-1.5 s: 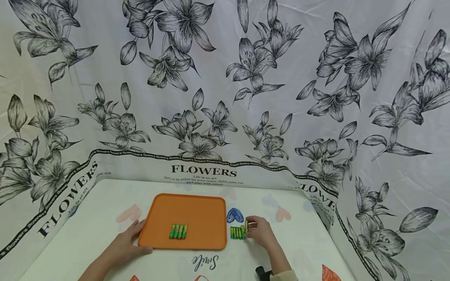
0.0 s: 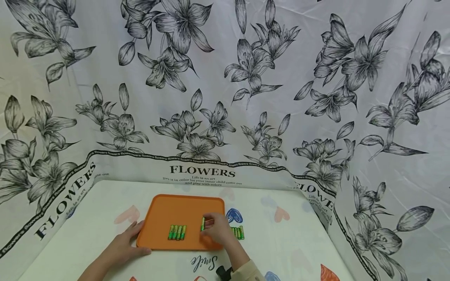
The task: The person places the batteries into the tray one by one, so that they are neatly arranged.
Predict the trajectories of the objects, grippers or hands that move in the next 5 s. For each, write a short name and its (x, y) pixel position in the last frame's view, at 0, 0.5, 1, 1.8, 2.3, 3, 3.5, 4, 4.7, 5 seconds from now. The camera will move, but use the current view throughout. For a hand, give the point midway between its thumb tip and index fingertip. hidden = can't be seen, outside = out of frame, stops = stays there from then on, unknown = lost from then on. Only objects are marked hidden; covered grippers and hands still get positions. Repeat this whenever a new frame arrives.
green and gold battery: (203, 224) (192, 229) (187, 232) stops
right hand: (196, 227) (184, 232) (180, 234) (182, 232) (190, 225) (217, 220) (232, 224) (236, 237) (237, 235) (238, 232)

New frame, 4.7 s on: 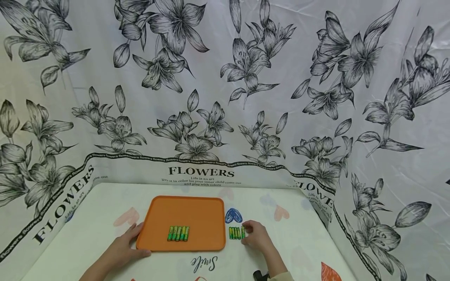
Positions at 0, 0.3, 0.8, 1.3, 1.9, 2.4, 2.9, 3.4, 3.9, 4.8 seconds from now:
green and gold battery: (243, 232) (243, 229) (233, 224) (221, 220) (206, 224) (193, 228) (189, 232) stops
right hand: (237, 235) (237, 231) (228, 226) (215, 222) (199, 227) (186, 232) (182, 236) (182, 237) (183, 237) (199, 224)

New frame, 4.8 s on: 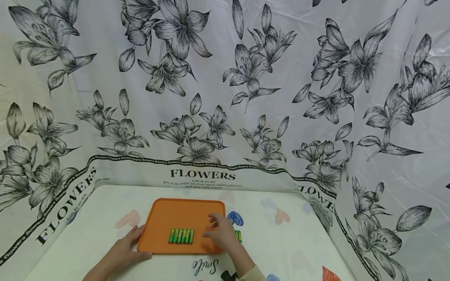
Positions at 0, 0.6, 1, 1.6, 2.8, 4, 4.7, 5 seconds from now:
thin green battery: (240, 236) (240, 236) (240, 236) (240, 236) (232, 224) (198, 233) (194, 237) (194, 238)
right hand: (200, 226) (223, 228) (234, 237) (233, 240) (225, 226) (190, 237) (187, 241) (190, 237)

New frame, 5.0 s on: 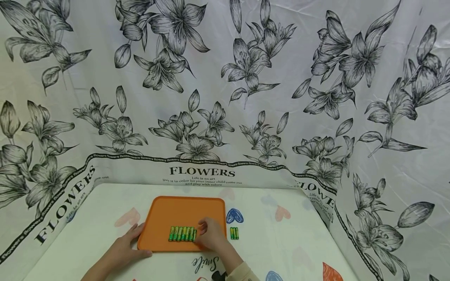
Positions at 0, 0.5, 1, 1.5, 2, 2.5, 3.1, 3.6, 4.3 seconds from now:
thin green battery: (237, 233) (237, 233) (237, 233) (237, 233) (237, 232) (239, 230) (225, 223) (209, 225) (198, 234)
right hand: (190, 234) (205, 225) (226, 228) (230, 235) (232, 236) (233, 232) (218, 226) (202, 228) (191, 237)

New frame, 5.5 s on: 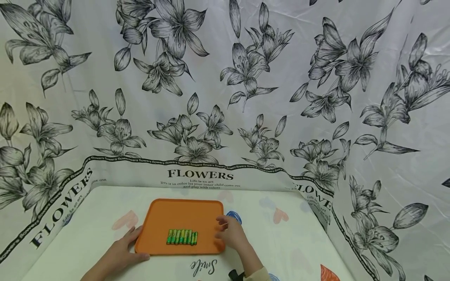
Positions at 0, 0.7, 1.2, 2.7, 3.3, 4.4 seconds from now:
thin green battery: (233, 236) (233, 236) (234, 235) (203, 233) (199, 237) (199, 238)
right hand: (210, 229) (228, 237) (228, 238) (196, 237) (193, 240) (225, 238)

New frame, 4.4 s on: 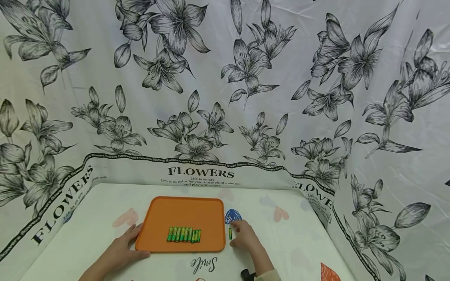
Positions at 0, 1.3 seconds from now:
thin green battery: (231, 233) (206, 232)
right hand: (225, 236) (199, 235)

